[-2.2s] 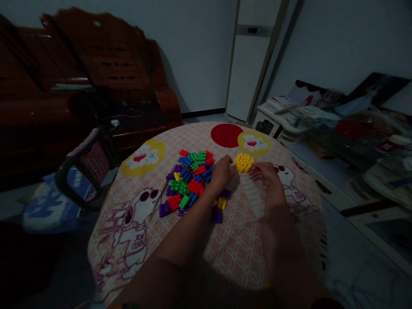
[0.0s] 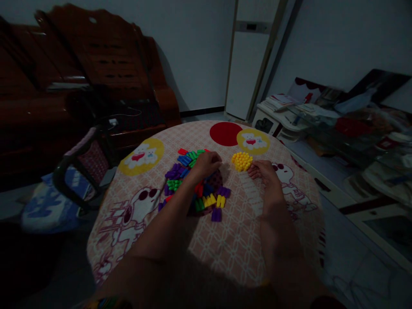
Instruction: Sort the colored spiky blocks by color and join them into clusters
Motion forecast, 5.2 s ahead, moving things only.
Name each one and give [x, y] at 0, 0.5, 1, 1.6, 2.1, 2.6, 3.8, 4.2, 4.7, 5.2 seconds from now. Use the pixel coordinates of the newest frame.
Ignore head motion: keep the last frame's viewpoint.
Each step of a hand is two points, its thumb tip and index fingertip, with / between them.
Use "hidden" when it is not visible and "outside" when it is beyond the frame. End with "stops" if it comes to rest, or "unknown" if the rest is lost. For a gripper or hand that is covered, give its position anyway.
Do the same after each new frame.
yellow spiky block: [209, 200] [211, 198] [227, 165] [229, 174] [230, 164] [234, 163] hidden hidden hidden hidden
yellow spiky block: [221, 202] [221, 202] [221, 202] [221, 202] [221, 202] [221, 202] [225, 185] [249, 168] [255, 161] hidden
left hand: [219, 164]/[221, 164] [210, 204]/[213, 194] [228, 172]/[227, 163] [229, 179]/[231, 172] [225, 167]/[224, 166] [233, 170]/[230, 163] [223, 188]/[227, 185] [245, 169]/[248, 165] [254, 165]/[256, 161] [260, 179]/[267, 164]
right hand: [252, 163]/[251, 167] [251, 163]/[252, 167] [252, 163]/[252, 167] [251, 162]/[251, 167] [251, 163]/[251, 167] [253, 162]/[253, 165] [255, 159]/[256, 163] [258, 156]/[258, 162] [255, 167]/[255, 163] [257, 172]/[256, 171]

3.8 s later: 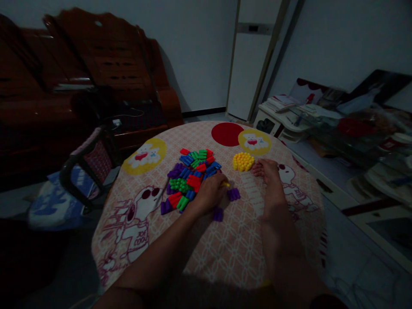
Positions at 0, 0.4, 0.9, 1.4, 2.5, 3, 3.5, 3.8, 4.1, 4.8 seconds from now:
yellow spiky block: [227, 185] [251, 168] [256, 162] hidden [254, 164] [251, 163] hidden hidden hidden hidden
red spiky block: hidden hidden hidden hidden hidden hidden hidden [201, 188] [200, 188] [213, 191]
left hand: [225, 187]/[228, 185] [246, 169]/[250, 165] [255, 165]/[257, 161] [262, 179]/[268, 165] [256, 205]/[261, 193] [234, 179]/[239, 172] [170, 152]/[171, 150] [171, 153]/[172, 151] [173, 154]/[175, 151] [188, 159]/[190, 156]
right hand: [256, 159]/[258, 163] [259, 156]/[260, 162] [257, 167]/[257, 163] [259, 172]/[258, 171] [252, 169]/[254, 164] [250, 155]/[255, 158] [182, 194]/[175, 184] [207, 179]/[202, 176] [196, 184]/[192, 178] [217, 177]/[213, 175]

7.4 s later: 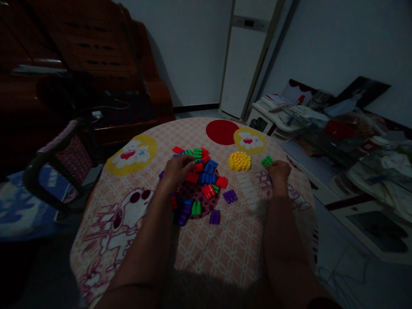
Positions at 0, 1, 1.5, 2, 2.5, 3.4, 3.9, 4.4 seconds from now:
green spiky block: hidden hidden [210, 176] [215, 184] [253, 163] [269, 164] stops
green spiky block: hidden hidden [196, 169] [197, 169] [196, 163] [196, 164] [201, 163] [214, 166]
left hand: [194, 163]/[196, 161] [198, 159]/[202, 156] [190, 163]/[196, 160] [196, 174]/[199, 165] [195, 167]/[194, 163] [194, 166]/[194, 162] [201, 165]/[199, 162] [215, 168]/[211, 164]
right hand: [267, 166]/[268, 165] [265, 158]/[263, 158] [204, 177]/[202, 169] [216, 186]/[213, 182] [255, 161]/[255, 158] [268, 167]/[269, 167] [266, 162]/[269, 164] [216, 170]/[221, 173]

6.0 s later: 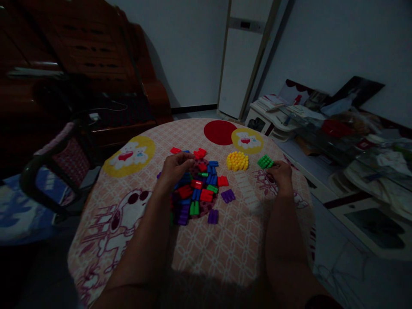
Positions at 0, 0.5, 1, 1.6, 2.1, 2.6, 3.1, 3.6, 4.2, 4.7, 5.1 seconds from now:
green spiky block: hidden hidden hidden [205, 164] [216, 164] [261, 157] stops
green spiky block: [162, 185] [162, 185] [162, 185] [162, 185] [162, 185] [162, 185] [162, 185] [162, 185] [168, 184] [207, 178] [219, 170]
left hand: [196, 161]/[195, 159] [193, 177]/[199, 173] [189, 182]/[193, 178] [207, 162]/[202, 159] [217, 167]/[210, 164] [212, 165]/[209, 164] [174, 153]/[173, 152] [161, 155]/[161, 152] [170, 180]/[173, 177] [208, 174]/[210, 169] [212, 168]/[213, 167]
right hand: [267, 170]/[268, 164] [274, 161]/[272, 155] [255, 156]/[252, 153] [210, 168]/[209, 167] [214, 163]/[217, 161] [264, 151]/[263, 152] [261, 151]/[260, 149] [197, 217]/[197, 212] [193, 199]/[193, 196] [207, 185]/[203, 172] [221, 171]/[220, 172]

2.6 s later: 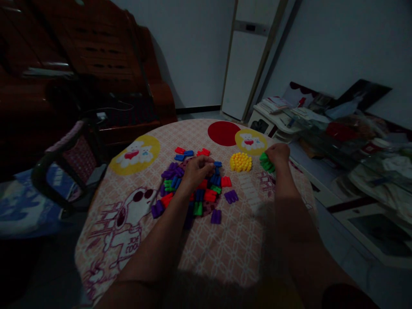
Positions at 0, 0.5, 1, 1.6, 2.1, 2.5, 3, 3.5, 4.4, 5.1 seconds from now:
green spiky block: [169, 185] [169, 185] [169, 185] [174, 183] [212, 178] [223, 170] [265, 161] [264, 160] [264, 163] hidden
green spiky block: [216, 189] [216, 189] [216, 189] [216, 189] [216, 189] [216, 189] [216, 189] [216, 189] [213, 190] [261, 163]
left hand: [216, 165]/[214, 164] [180, 153]/[178, 151] [167, 154]/[167, 152] [175, 179]/[177, 176] [212, 174]/[214, 169] [217, 168]/[217, 167] [210, 164]/[209, 165] [194, 161]/[194, 160] stops
right hand: [268, 153]/[267, 153] [264, 152]/[264, 151] [200, 216]/[201, 211] [197, 198]/[197, 195] [211, 185]/[208, 172] [225, 171]/[224, 172] [266, 164]/[266, 166] [263, 164]/[264, 163] [217, 197]/[211, 189] [264, 167]/[261, 168]

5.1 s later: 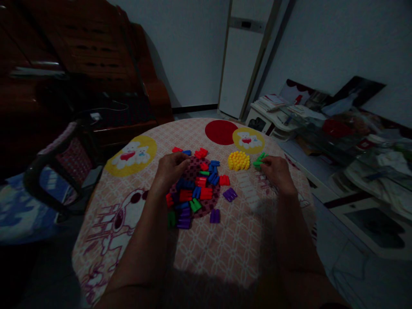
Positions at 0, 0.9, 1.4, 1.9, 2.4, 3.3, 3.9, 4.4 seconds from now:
green spiky block: [204, 173] [204, 173] [209, 169] [221, 164] [266, 157] [272, 165] stops
left hand: [191, 162]/[190, 162] [188, 162]/[188, 161] [208, 171]/[209, 170] [222, 168]/[216, 164] [213, 165]/[211, 165] [207, 162]/[204, 163] [174, 153]/[173, 153] [168, 152]/[168, 151]
right hand: [262, 166]/[259, 166] [239, 166]/[237, 168] [218, 174]/[215, 170] [220, 171]/[218, 169] [265, 157]/[268, 157] [281, 166]/[276, 169] [251, 161]/[248, 158] [195, 215]/[193, 207]

